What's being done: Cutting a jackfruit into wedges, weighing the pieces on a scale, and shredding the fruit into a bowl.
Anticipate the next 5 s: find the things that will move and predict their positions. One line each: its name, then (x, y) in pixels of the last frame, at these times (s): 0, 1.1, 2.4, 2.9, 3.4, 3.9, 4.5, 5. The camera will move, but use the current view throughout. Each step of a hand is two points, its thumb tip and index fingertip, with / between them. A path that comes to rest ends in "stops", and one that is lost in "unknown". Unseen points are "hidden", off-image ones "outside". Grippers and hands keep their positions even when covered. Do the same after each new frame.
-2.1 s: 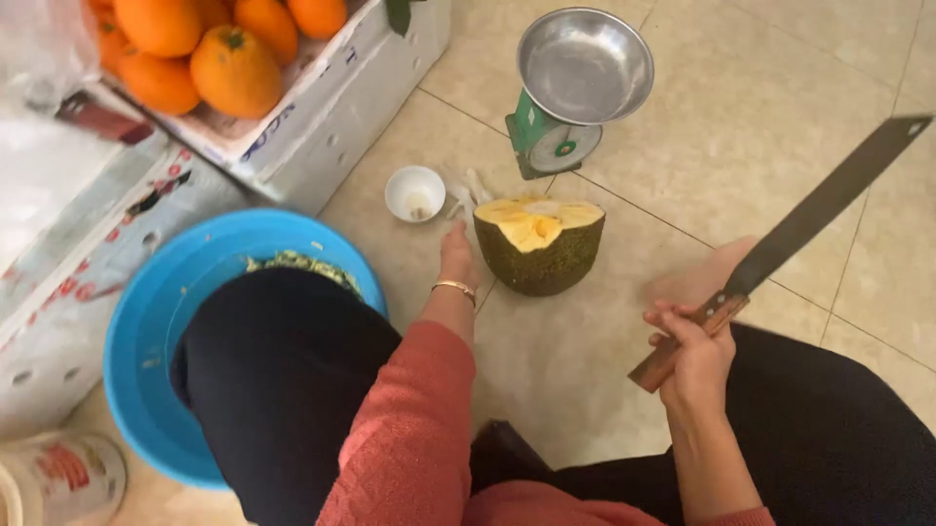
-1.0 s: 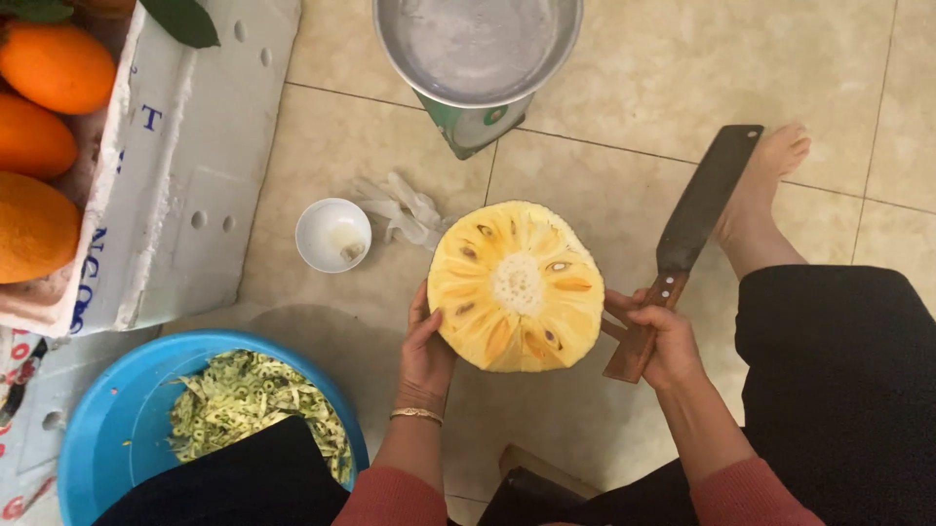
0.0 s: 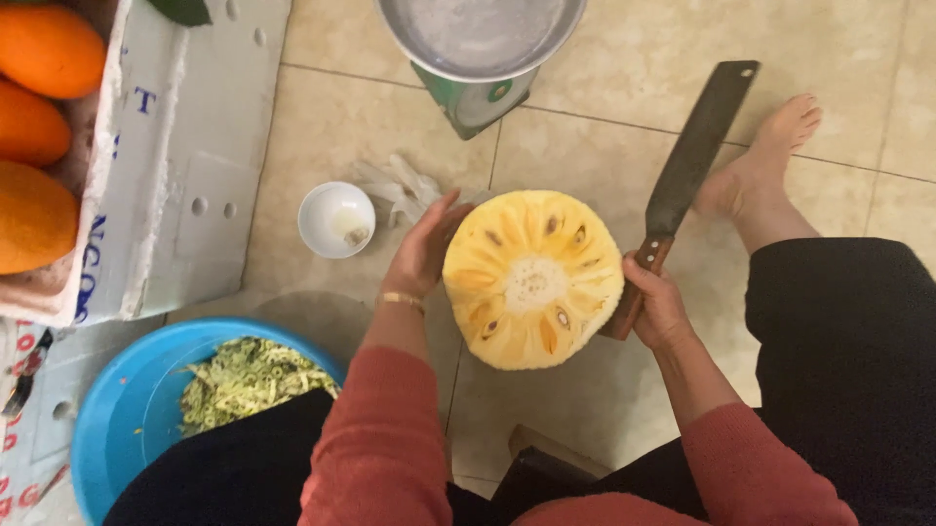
long knife with wooden handle: (680, 190) (658, 214) (586, 359) (585, 356) (586, 353) (576, 361) (573, 355) (563, 344)
notched jackfruit chunk: (532, 279) (516, 280) (519, 276) (512, 274) (493, 273) (521, 277) stops
left hand: (439, 204)/(454, 188) (483, 306)/(420, 311) (466, 312)/(445, 301) (456, 311)/(443, 297) (411, 305)/(437, 287) (455, 314)/(440, 299) (456, 310)/(442, 293) (468, 313)/(441, 298)
right hand: (625, 263)/(627, 265) (607, 288)/(614, 286) (638, 492)/(646, 444) (631, 488)/(642, 437) (634, 494)/(649, 438) (624, 495)/(635, 421) (615, 477)/(627, 429) (603, 459)/(619, 430)

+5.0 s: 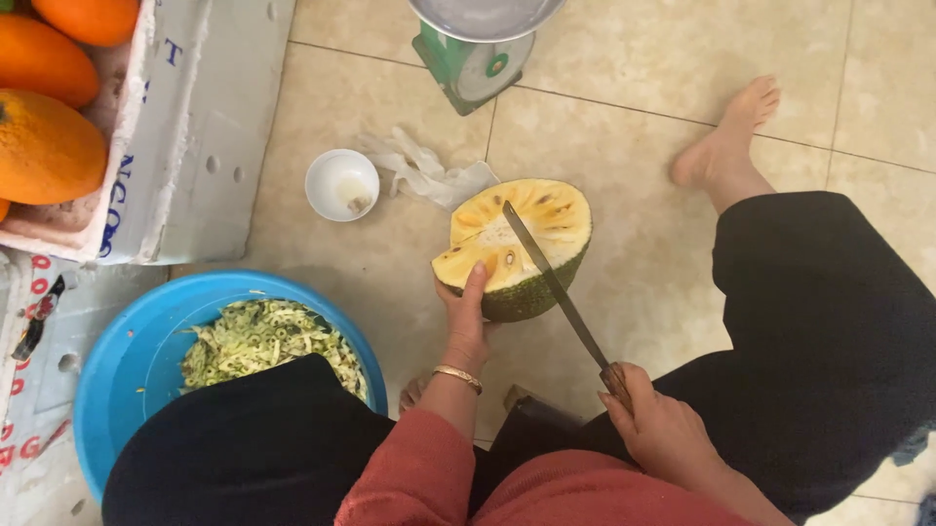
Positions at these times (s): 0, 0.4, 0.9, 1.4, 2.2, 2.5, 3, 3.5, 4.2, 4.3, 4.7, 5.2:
long knife with wooden handle: (566, 302) (559, 292) (544, 271) (537, 266) (561, 273) (571, 292) (572, 294) (565, 291) (556, 298) (555, 292) (553, 299) (547, 304)
notched jackfruit chunk: (516, 248) (519, 244) (522, 246) (524, 252) (544, 269) (539, 267) (542, 259) (540, 252) (529, 238) stops
left hand: (479, 269)/(446, 264) (483, 270)/(455, 264) (487, 272)/(458, 264) (506, 270)/(449, 270) (537, 318)/(472, 282) (538, 310)/(467, 278) (534, 301)/(473, 266) (524, 282)/(469, 262) (505, 257)/(466, 253) (501, 255)/(467, 254) (498, 253)/(469, 257) (487, 249)/(464, 254)
right hand: (608, 405)/(621, 379) (604, 395)/(617, 371) (576, 354)/(587, 335) (566, 323)/(579, 326) (558, 303)/(582, 306) (579, 337)/(601, 339) (581, 341)/(605, 337) (584, 354)/(600, 347) (576, 366)/(590, 362) (574, 351)/(585, 348) (572, 356)/(582, 356) (565, 366)/(573, 367)

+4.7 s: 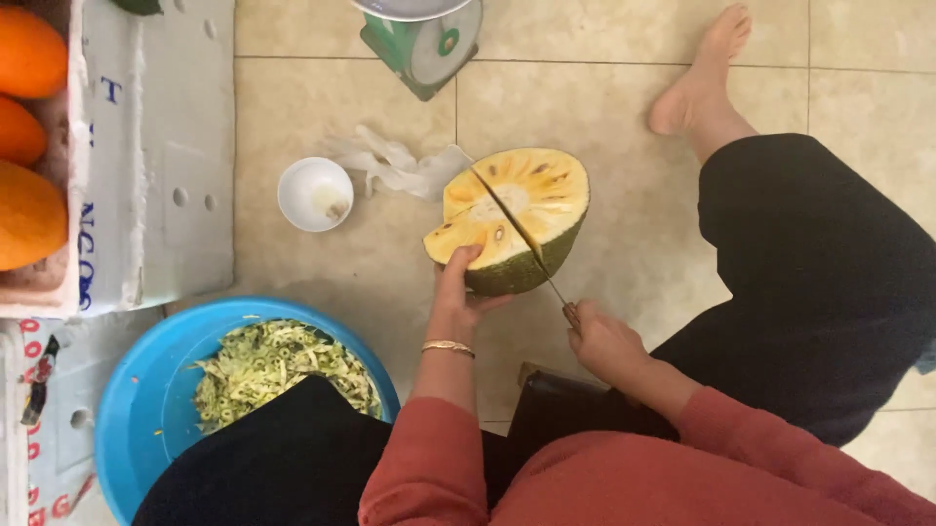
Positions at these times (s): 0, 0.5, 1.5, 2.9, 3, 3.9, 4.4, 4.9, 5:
long knife with wooden handle: (546, 275) (541, 280) (540, 286) (523, 270) (522, 273) (551, 290) (540, 282) (562, 299) (555, 296)
notched jackfruit chunk: (510, 219) (521, 219) (503, 195) (460, 227) (458, 235) (463, 260) (481, 273) (477, 279) (478, 280)
left hand: (481, 240)/(455, 248) (470, 238)/(450, 246) (494, 212)/(412, 201) (498, 216)/(421, 201) (495, 220)/(421, 203) (497, 287)/(409, 264) (514, 320)/(431, 304) (499, 333)/(416, 326) (503, 337)/(418, 326)
right hand: (574, 329)/(584, 326) (569, 339)/(577, 338) (568, 350)/(577, 344) (540, 321)/(546, 311) (538, 318)/(543, 308) (565, 343)/(574, 340) (555, 324)/(559, 321) (579, 344)/(586, 337) (571, 335)/(577, 330)

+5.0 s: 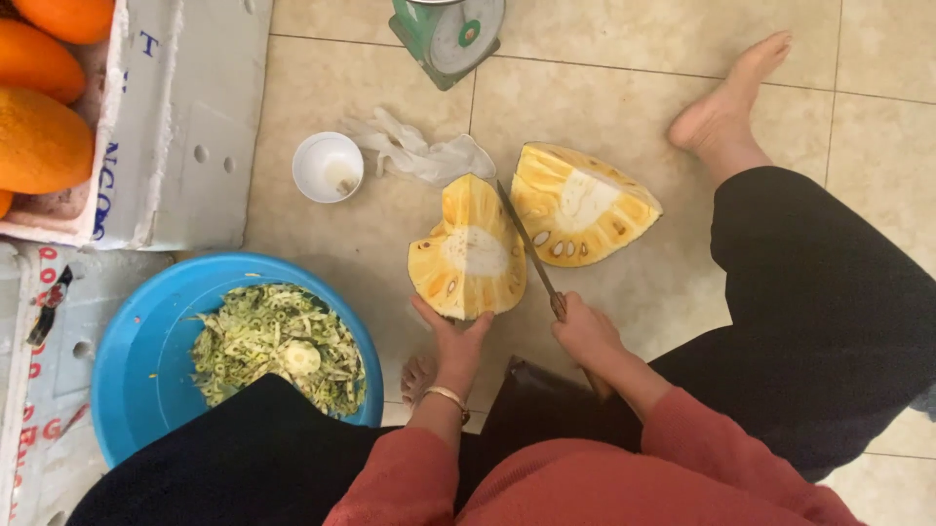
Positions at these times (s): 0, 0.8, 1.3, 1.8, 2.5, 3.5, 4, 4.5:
long knife with wooden handle: (547, 285) (540, 281) (523, 276) (323, 347) hidden hidden (156, 275) hidden
notched jackfruit chunk: (468, 251) (464, 257) (454, 261) (441, 267) stops
yellow jackfruit wedge: (581, 206) (581, 206) (581, 206) (581, 206) (582, 249) outside outside outside
left hand: (491, 318)/(413, 296) (480, 324)/(411, 308) (466, 332)/(411, 318) (462, 346)/(456, 339) (551, 192)/(555, 174) outside outside outside
right hand: (557, 325)/(564, 321) (556, 310)/(562, 309) (548, 308)/(561, 306) (424, 334)/(408, 313) (682, 253)/(624, 246) outside outside outside

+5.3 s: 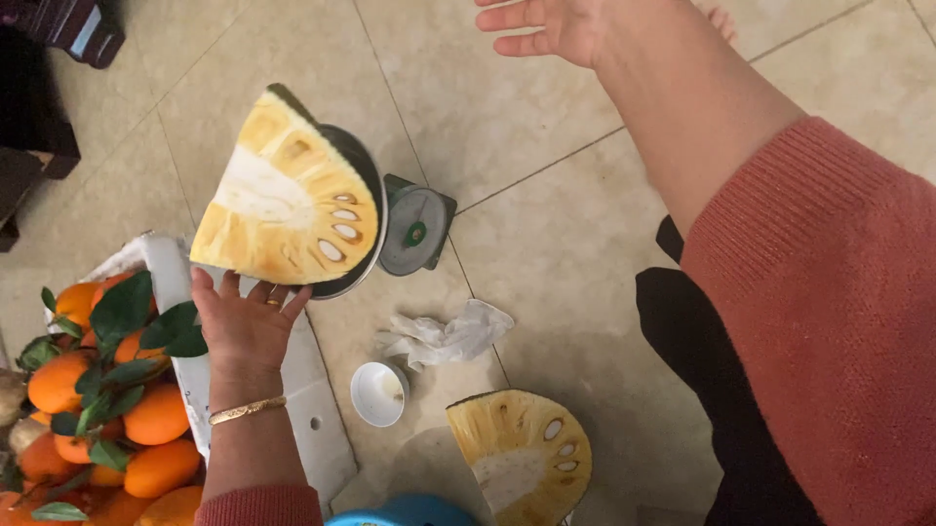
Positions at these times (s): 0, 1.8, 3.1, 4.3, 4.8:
yellow jackfruit wedge: (285, 197) (290, 223) (304, 216) (583, 271) (580, 302)
left hand: (193, 261)/(231, 266) (168, 330)/(208, 315) (190, 311)/(250, 268) (512, 306)/(531, 300) (413, 361)/(402, 357)
right hand: outside (313, 62)/(331, 96) (288, 143)/(312, 180) (605, 200)/(618, 208) (629, 337)/(632, 342)

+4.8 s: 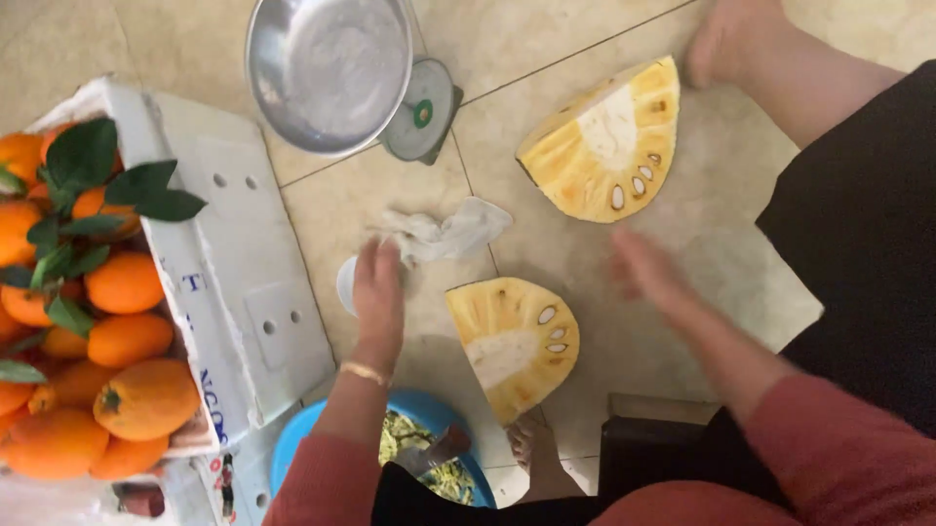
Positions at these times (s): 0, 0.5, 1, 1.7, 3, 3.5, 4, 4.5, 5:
notched jackfruit chunk: (512, 346) (517, 383) (537, 392) outside outside outside stops
left hand: (388, 241)/(373, 238) (555, 452)/(572, 454) (554, 433)/(529, 393) (206, 199)/(159, 126) (176, 177)/(125, 129) (180, 186)/(141, 169) (211, 236)/(184, 219) (217, 237)/(191, 214) (214, 241)/(188, 223)
right hand: (616, 236)/(614, 242) (455, 313)/(475, 311) (472, 333)/(494, 329) outside outside outside outside outside outside

